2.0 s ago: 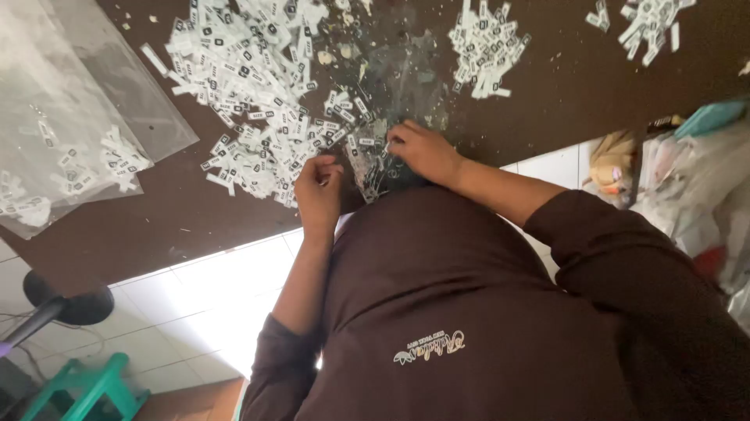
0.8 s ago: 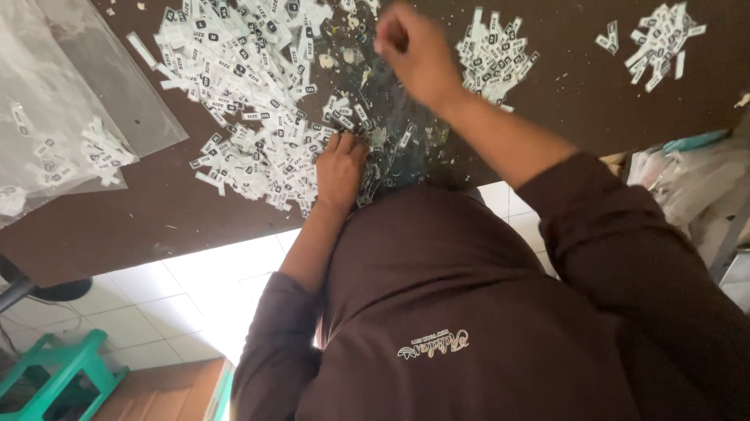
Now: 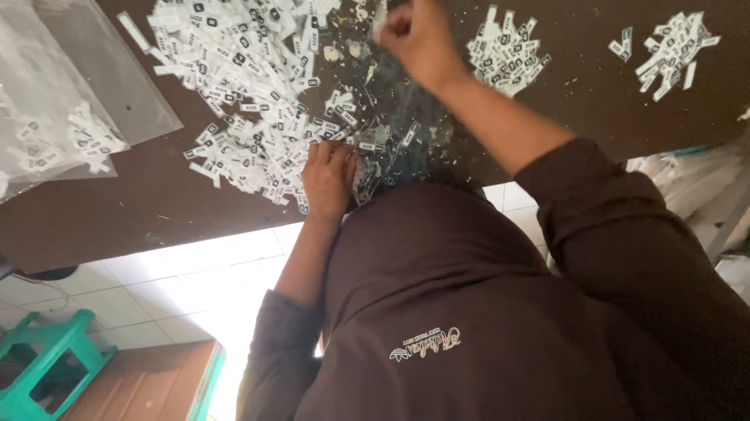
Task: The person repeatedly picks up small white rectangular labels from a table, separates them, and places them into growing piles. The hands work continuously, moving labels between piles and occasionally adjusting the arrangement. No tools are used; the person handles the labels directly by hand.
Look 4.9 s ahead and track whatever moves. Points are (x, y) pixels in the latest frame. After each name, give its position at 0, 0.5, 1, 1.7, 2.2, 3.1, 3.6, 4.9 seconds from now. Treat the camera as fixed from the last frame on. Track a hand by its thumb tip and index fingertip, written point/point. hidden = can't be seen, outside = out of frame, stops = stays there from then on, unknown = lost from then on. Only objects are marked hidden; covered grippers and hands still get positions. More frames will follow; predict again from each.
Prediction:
small white size label: (370, 146) (370, 146) (370, 146) (386, 138) hidden hidden hidden hidden
left hand: (355, 152)/(353, 149) (351, 159)/(350, 155) (334, 172)/(334, 167) (324, 174)/(323, 170) (324, 177)/(323, 174) (319, 177)/(318, 175) (324, 176)/(323, 171) (506, 186)/(502, 173)
right hand: (378, 37)/(391, 21) (410, 148)/(413, 131) (382, 80)/(378, 59) (396, 149)/(387, 143) (370, 61)/(374, 50) unknown

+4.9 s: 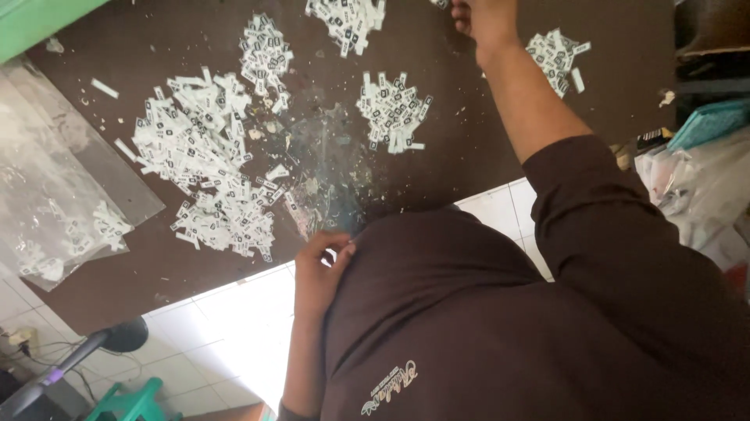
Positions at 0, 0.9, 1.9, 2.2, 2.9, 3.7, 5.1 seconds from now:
left hand: (352, 248)/(348, 238) (333, 235)/(329, 235) (217, 269)/(218, 265) (209, 269)/(207, 265) (265, 247)/(271, 244) (252, 256)/(249, 252) (272, 226)/(276, 236)

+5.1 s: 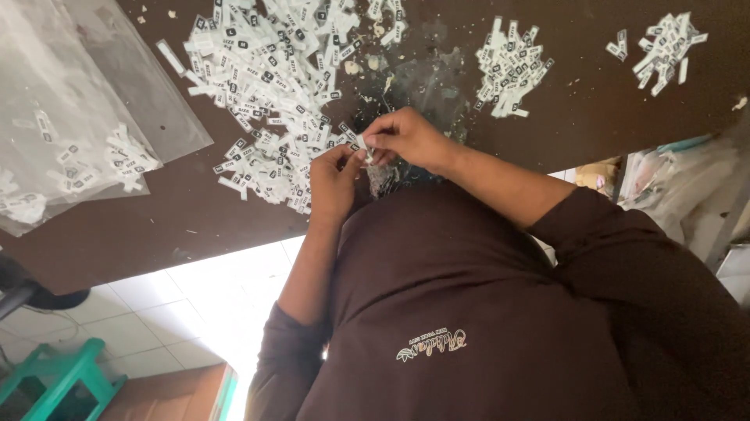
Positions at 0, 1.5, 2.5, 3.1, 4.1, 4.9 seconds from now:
small white size label: hidden hidden (402, 148) (351, 161) hidden hidden
small white size label: hidden hidden hidden (381, 161) (377, 157) (629, 75)
left hand: (361, 152)/(361, 165) (353, 148)/(355, 164) (405, 151)/(400, 151) (361, 160)/(351, 153) (323, 163)/(309, 144) (433, 155)/(424, 138)
right hand: (369, 139)/(363, 143) (370, 129)/(369, 132) (508, 23)/(511, 9) (391, 84)/(386, 75) (379, 167)/(377, 151) (601, 81)/(614, 78)

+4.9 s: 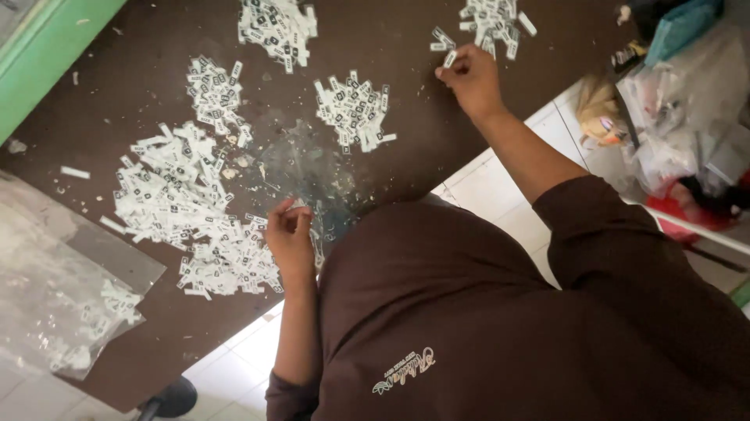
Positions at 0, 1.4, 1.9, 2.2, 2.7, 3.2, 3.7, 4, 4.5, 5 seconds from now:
bunch of white size labels: hidden hidden hidden hidden hidden hidden hidden (230, 243) (256, 233) (281, 202)
small white size label: (450, 58) (438, 33) (438, 33) (438, 33) (438, 33) hidden hidden hidden hidden hidden
left hand: (305, 212)/(293, 202) (284, 270)/(276, 266) (305, 258)/(295, 254) (306, 257)/(298, 254) (290, 278)/(284, 276) (257, 316)/(253, 311) (220, 334)/(217, 329) (220, 294)/(204, 291) (230, 265)/(184, 261) (222, 270)/(179, 268)

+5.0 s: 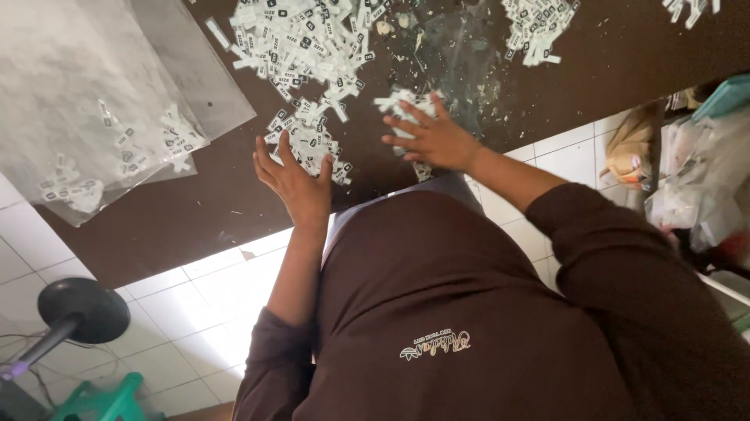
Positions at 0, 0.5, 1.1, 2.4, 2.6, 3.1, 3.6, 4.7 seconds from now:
bunch of white size labels: (408, 115) (405, 117) (421, 131) (415, 133) (407, 128) (409, 120) (401, 138) (432, 147)
left hand: (330, 160)/(285, 135) (332, 172)/(305, 152) (409, 161)/(403, 141) (412, 162)/(400, 128) (416, 149)/(405, 122) (399, 138)/(377, 111) (411, 135)/(409, 111) (440, 142)/(453, 125)
right hand: (404, 161)/(380, 138) (366, 171)/(340, 139) (452, 147)/(448, 128) (431, 153)/(415, 113) (419, 135)/(402, 110) (419, 128)/(418, 108) (407, 170)/(402, 118) (461, 127)/(460, 124)

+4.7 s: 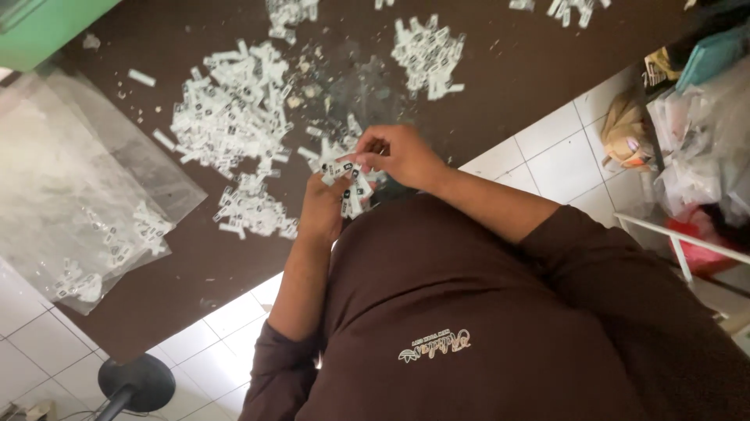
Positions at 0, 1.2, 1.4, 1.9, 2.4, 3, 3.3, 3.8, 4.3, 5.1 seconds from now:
bunch of white size labels: (346, 179) (424, 107) (418, 111) (420, 130) (420, 106) (407, 120) (410, 120) (413, 119) (403, 114) (422, 98)
left hand: (350, 173)/(359, 156) (419, 94)/(416, 89) (412, 95)/(413, 89) (410, 116)/(410, 116) (412, 92)/(424, 83) (400, 109)/(407, 101) (393, 108)/(413, 99) (400, 110)/(413, 103) (388, 104)/(401, 98) (412, 84)/(423, 78)
right hand: (358, 156)/(360, 154) (427, 68)/(427, 69) (434, 57)/(436, 60) (427, 88)/(428, 80) (439, 57)/(444, 55) (448, 60)/(454, 54) (459, 71)/(457, 64) (430, 70)/(432, 63) outside (413, 50)/(416, 49)

